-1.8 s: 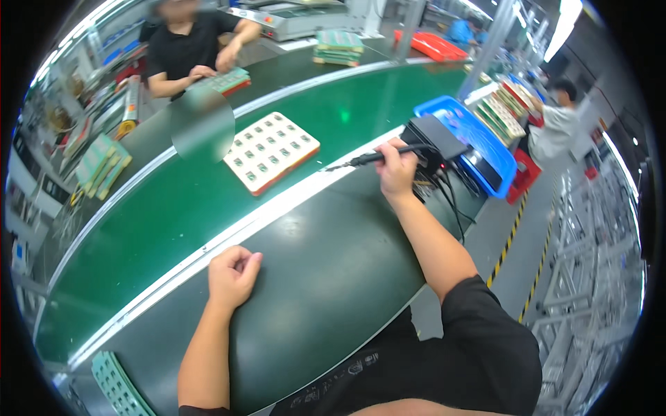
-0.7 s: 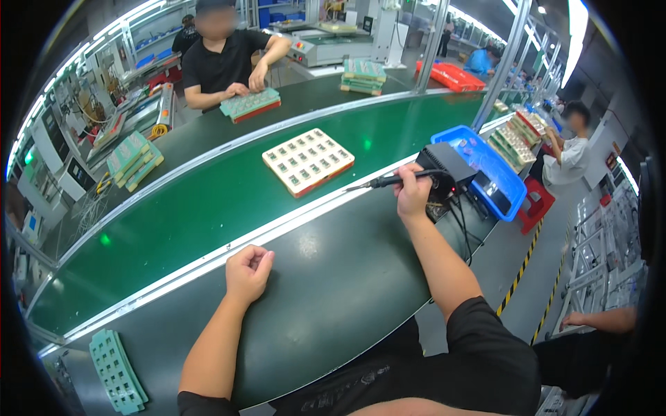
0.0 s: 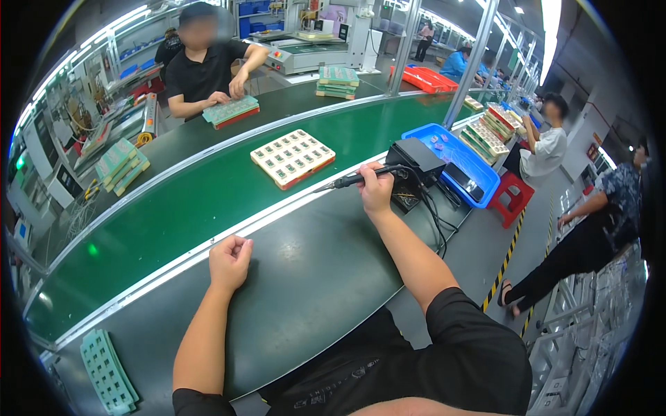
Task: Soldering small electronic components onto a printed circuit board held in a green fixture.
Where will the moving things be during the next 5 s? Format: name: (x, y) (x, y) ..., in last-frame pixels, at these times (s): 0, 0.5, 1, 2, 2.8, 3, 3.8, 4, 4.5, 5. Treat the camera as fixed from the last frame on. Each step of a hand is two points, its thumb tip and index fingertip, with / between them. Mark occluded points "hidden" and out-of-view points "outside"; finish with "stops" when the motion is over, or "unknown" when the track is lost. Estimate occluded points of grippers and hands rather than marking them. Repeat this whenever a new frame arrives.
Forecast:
black soldering iron: (354, 179) (353, 179) (354, 179) (352, 180) (353, 179) (356, 177) (365, 174) (348, 185) (340, 188) (327, 190)
left hand: (249, 242)/(246, 249) (250, 243)/(247, 249) (253, 245)/(249, 252) (252, 244)/(249, 253) (248, 245)/(246, 253) (251, 243)/(248, 251) (265, 241)/(261, 245) (256, 246)/(253, 250) (245, 248)/(242, 253) (236, 251)/(233, 255)
right hand: (364, 165)/(361, 173) (364, 165)/(360, 173) (364, 166)/(360, 174) (363, 166)/(359, 175) (361, 165)/(357, 172) (367, 163)/(362, 170) (375, 162)/(371, 169) (363, 169)/(358, 177) (351, 173)/(346, 181) (341, 176)/(337, 183)

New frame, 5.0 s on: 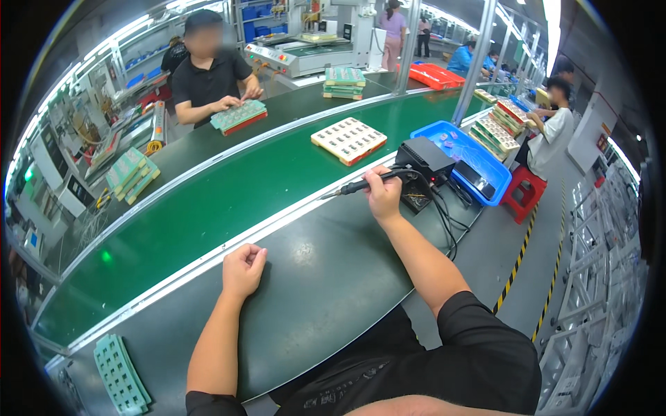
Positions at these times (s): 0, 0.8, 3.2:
black soldering iron: (358, 185) (360, 187) (334, 191)
left hand: (266, 250)/(262, 255) (264, 252)/(261, 256) (242, 251)/(240, 259)
right hand: (372, 171)/(367, 178) (373, 173)/(368, 181) (343, 177)/(340, 185)

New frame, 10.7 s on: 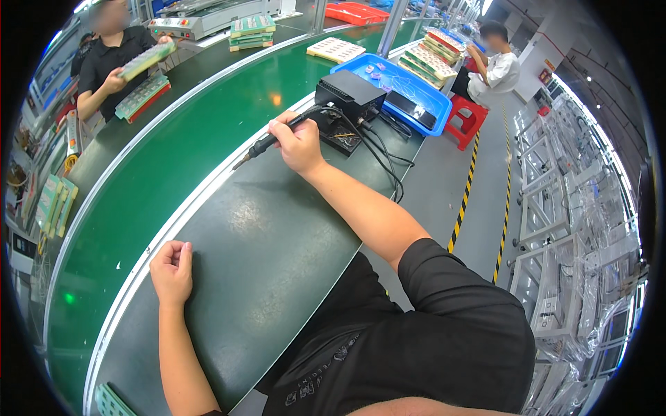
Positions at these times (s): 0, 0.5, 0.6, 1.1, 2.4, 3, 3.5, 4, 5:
black soldering iron: (265, 142) (266, 141) (266, 141) (268, 137) (267, 120) (274, 120) (274, 119) (319, 102) (288, 125)
green fixture with small circuit boards: (146, 60) (146, 60) (146, 60) (181, 213) (223, 263) (212, 273) (214, 273) (196, 259) (210, 282)
left hand: (186, 243)/(186, 253) (153, 242)/(160, 251) (150, 243)/(155, 250) (171, 239)/(144, 224) (211, 259)/(188, 220) (286, 338)/(276, 281) (292, 289)/(301, 258) (169, 299)/(151, 267) (152, 310)/(136, 285)
right hand: (274, 122)/(272, 131) (275, 119)/(273, 129) (276, 119)/(274, 130) (277, 116)/(275, 126) (279, 97)/(277, 110) (292, 92)/(284, 101) (283, 91)/(279, 102) (344, 91)/(325, 91) (318, 97)/(295, 105)

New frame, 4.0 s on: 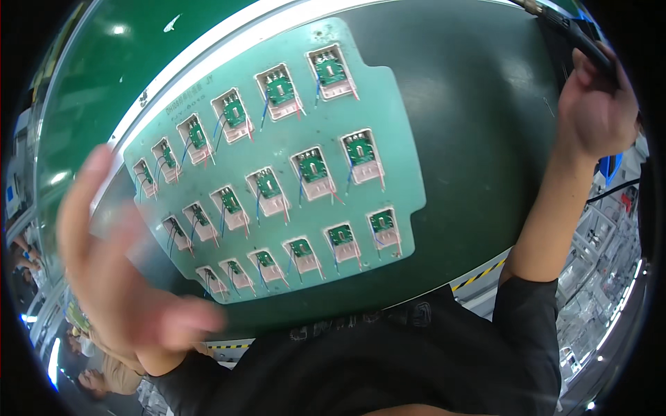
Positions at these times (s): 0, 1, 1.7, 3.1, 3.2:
black soldering iron: (578, 37) (569, 40) (579, 145) (468, 136) (466, 142)
green fixture with small circuit boards: (275, 179) (277, 183) (273, 205) (281, 192) (278, 194)
left hand: (201, 325)/(139, 190) (148, 240)/(123, 161) (160, 230)/(131, 167) (139, 236)/(127, 163) (138, 239)/(125, 165)

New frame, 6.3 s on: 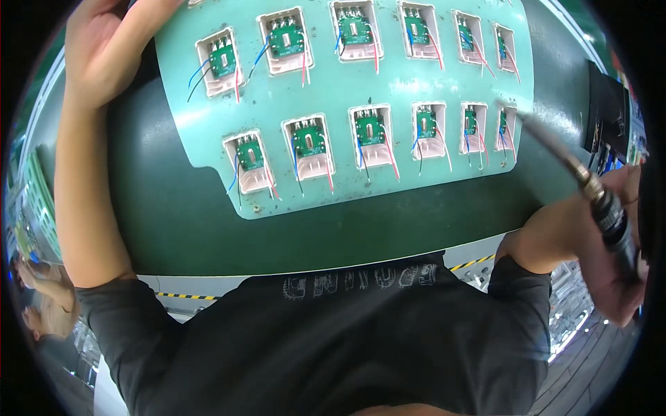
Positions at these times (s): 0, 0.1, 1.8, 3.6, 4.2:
black soldering iron: hidden (589, 236) (610, 166) (606, 153) (629, 186)
green fixture with small circuit boards: (369, 42) (375, 40) (350, 43) (363, 47) outside

